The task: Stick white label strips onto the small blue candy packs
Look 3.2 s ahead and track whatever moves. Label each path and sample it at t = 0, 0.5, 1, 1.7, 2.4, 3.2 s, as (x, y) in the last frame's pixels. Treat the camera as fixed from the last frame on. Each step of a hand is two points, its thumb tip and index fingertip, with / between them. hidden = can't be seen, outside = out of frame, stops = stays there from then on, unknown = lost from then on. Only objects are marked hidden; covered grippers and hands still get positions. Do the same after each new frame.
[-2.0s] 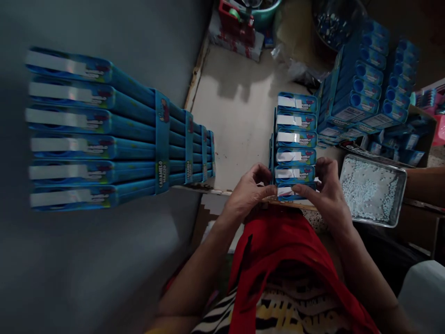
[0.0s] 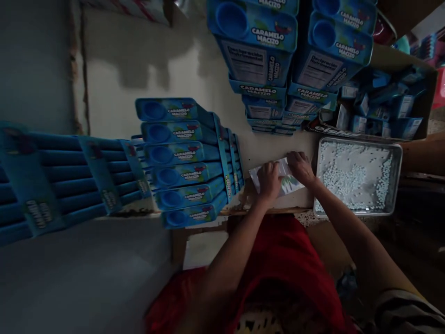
sheet of white label strips: (280, 179) (282, 181) (284, 178) (268, 184) stops
white label strip: hidden hidden (305, 183) (173, 150) (163, 106) (160, 108)
white label strip: hidden hidden hidden (221, 190) (206, 152) (62, 153)
left hand: (281, 179)/(280, 169) (279, 163)/(279, 164) (278, 164)/(280, 165) (154, 148)/(150, 155) (134, 93)/(148, 108) (123, 158)/(127, 146)
right hand: (291, 163)/(287, 155) (290, 171)/(283, 162) (302, 185)/(303, 187) (185, 139)/(213, 153) (181, 102)/(201, 107) unknown

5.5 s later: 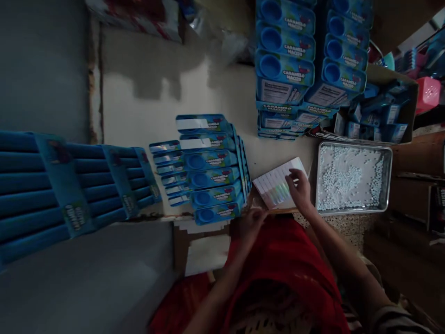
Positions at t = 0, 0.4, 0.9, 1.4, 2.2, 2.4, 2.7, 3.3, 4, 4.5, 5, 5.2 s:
sheet of white label strips: (280, 184) (283, 184) (281, 188) (283, 182) (285, 174) (279, 183) stops
white label strip: hidden hidden hidden hidden (313, 177) (317, 178) (310, 183) (204, 171) (199, 161) stops
white label strip: hidden hidden hidden hidden hidden (340, 197) (332, 200) hidden hidden hidden (218, 189) (209, 189)
left hand: (274, 206)/(271, 206) (289, 167)/(288, 165) (291, 168)/(288, 171) (289, 165)/(289, 166) (291, 157)/(290, 154) (300, 163)/(302, 170) (307, 181)/(301, 183) (185, 174)/(186, 178) (183, 156)/(181, 162) (185, 156)/(179, 162) (215, 194)/(203, 186) (189, 194)/(192, 196)
right hand: (286, 176)/(287, 170) (300, 172)/(294, 162) (299, 175)/(292, 164) (301, 176)/(295, 167) (317, 180)/(314, 175) (326, 181)/(319, 177) (321, 184)/(319, 183) (213, 167)/(223, 170) (208, 154)/(219, 159) (212, 154)/(233, 153) (196, 145)/(224, 152) (195, 137)/(226, 151)

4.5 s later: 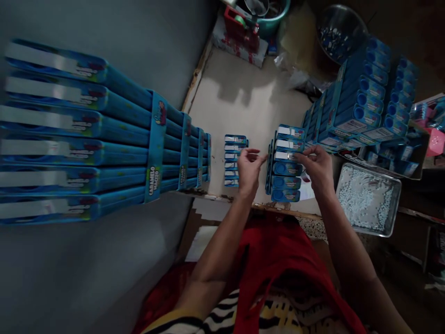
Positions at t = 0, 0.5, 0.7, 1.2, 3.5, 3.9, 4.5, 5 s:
sheet of white label strips: (307, 189) (307, 189) (307, 189) (307, 189) (307, 183) (314, 190) (328, 193) (332, 204)
white label strip: hidden (305, 175) (303, 173) (283, 168) stops
left hand: (268, 151)/(258, 153) (303, 178)/(301, 171) (295, 173)/(295, 175) (271, 162)/(268, 166) (290, 189)/(284, 186) unknown
right hand: (294, 153)/(304, 155) (297, 146)/(308, 153) (304, 142)/(307, 154) (289, 170)/(298, 154) (323, 186)/(326, 175) (329, 189)/(327, 182) (344, 190)/(340, 188) (325, 191)/(324, 192)

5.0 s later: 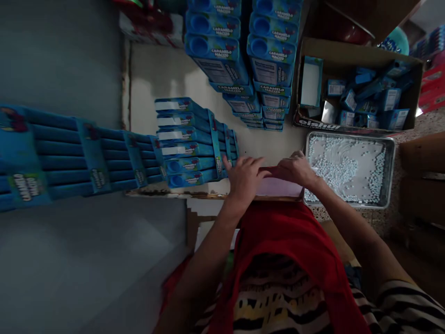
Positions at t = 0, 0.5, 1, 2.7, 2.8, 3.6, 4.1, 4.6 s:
sheet of white label strips: (278, 183) (287, 189) (282, 188) hidden hidden (227, 184) stops
white label strip: hidden hidden hidden (266, 182) (255, 186) (208, 171) (205, 162) (208, 162)
left hand: (268, 166)/(269, 167) (272, 170)/(269, 171) (253, 169)/(255, 171) unknown
right hand: (277, 169)/(280, 171) (302, 167)/(300, 168) (299, 161)/(302, 163) (260, 184)/(262, 188) (249, 190)/(253, 193) (167, 172)/(187, 175) (177, 158)/(194, 164) (183, 159)/(201, 161)

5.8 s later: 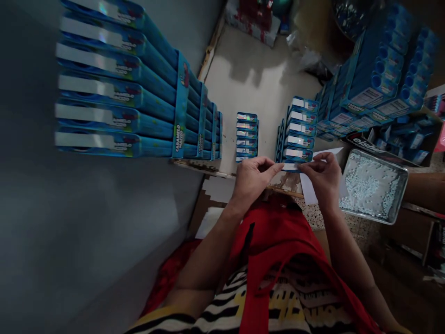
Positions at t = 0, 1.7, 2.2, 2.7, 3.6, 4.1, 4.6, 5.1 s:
tray of six blue candy packs: (300, 135) (241, 133) stops
sheet of white label strips: (316, 181) (316, 181) (316, 181) (319, 177) (323, 178) (324, 174) (326, 169) (326, 169)
white label strip: (290, 167) (237, 159) stops
white label strip: hidden hidden hidden hidden hidden (327, 172) (334, 166) (294, 123)
white label strip: hidden hidden hidden hidden hidden (328, 185) (314, 167) (299, 147)
left hand: (286, 163)/(277, 172) (235, 126)/(240, 126) (293, 205)/(303, 200) (315, 167)/(310, 162) (315, 158)/(312, 161) (311, 160)/(306, 157) (333, 159)/(322, 161) (287, 119)/(282, 125)

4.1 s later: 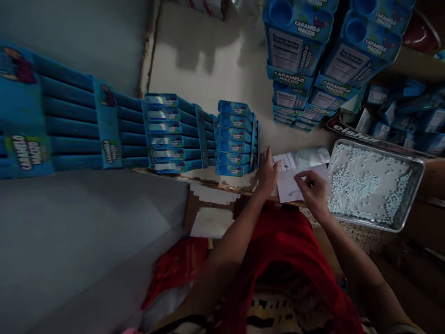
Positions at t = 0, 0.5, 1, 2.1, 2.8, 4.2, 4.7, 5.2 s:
sheet of white label strips: (301, 174) (295, 170) (295, 170) (295, 170) (295, 170) (294, 167) (298, 173) (306, 171)
white label strip: (293, 175) (285, 171) (226, 112) (238, 106) (230, 106) stops
white label strip: (293, 193) (269, 171) (242, 146) hidden (218, 126) (229, 121) stops
left hand: (280, 158)/(278, 154) (279, 161)/(274, 163) (213, 108)/(210, 117) (228, 108)/(221, 108) (209, 124)/(211, 133) (211, 129)/(206, 121) (294, 159)/(288, 156) (286, 162)/(288, 162)
right hand: (295, 176)/(295, 177) (292, 172)/(298, 176) (240, 108)/(245, 118) (245, 105)/(255, 109) (218, 113)/(246, 111) (271, 134)/(269, 131) (304, 166)/(300, 164) (295, 164)/(289, 154)

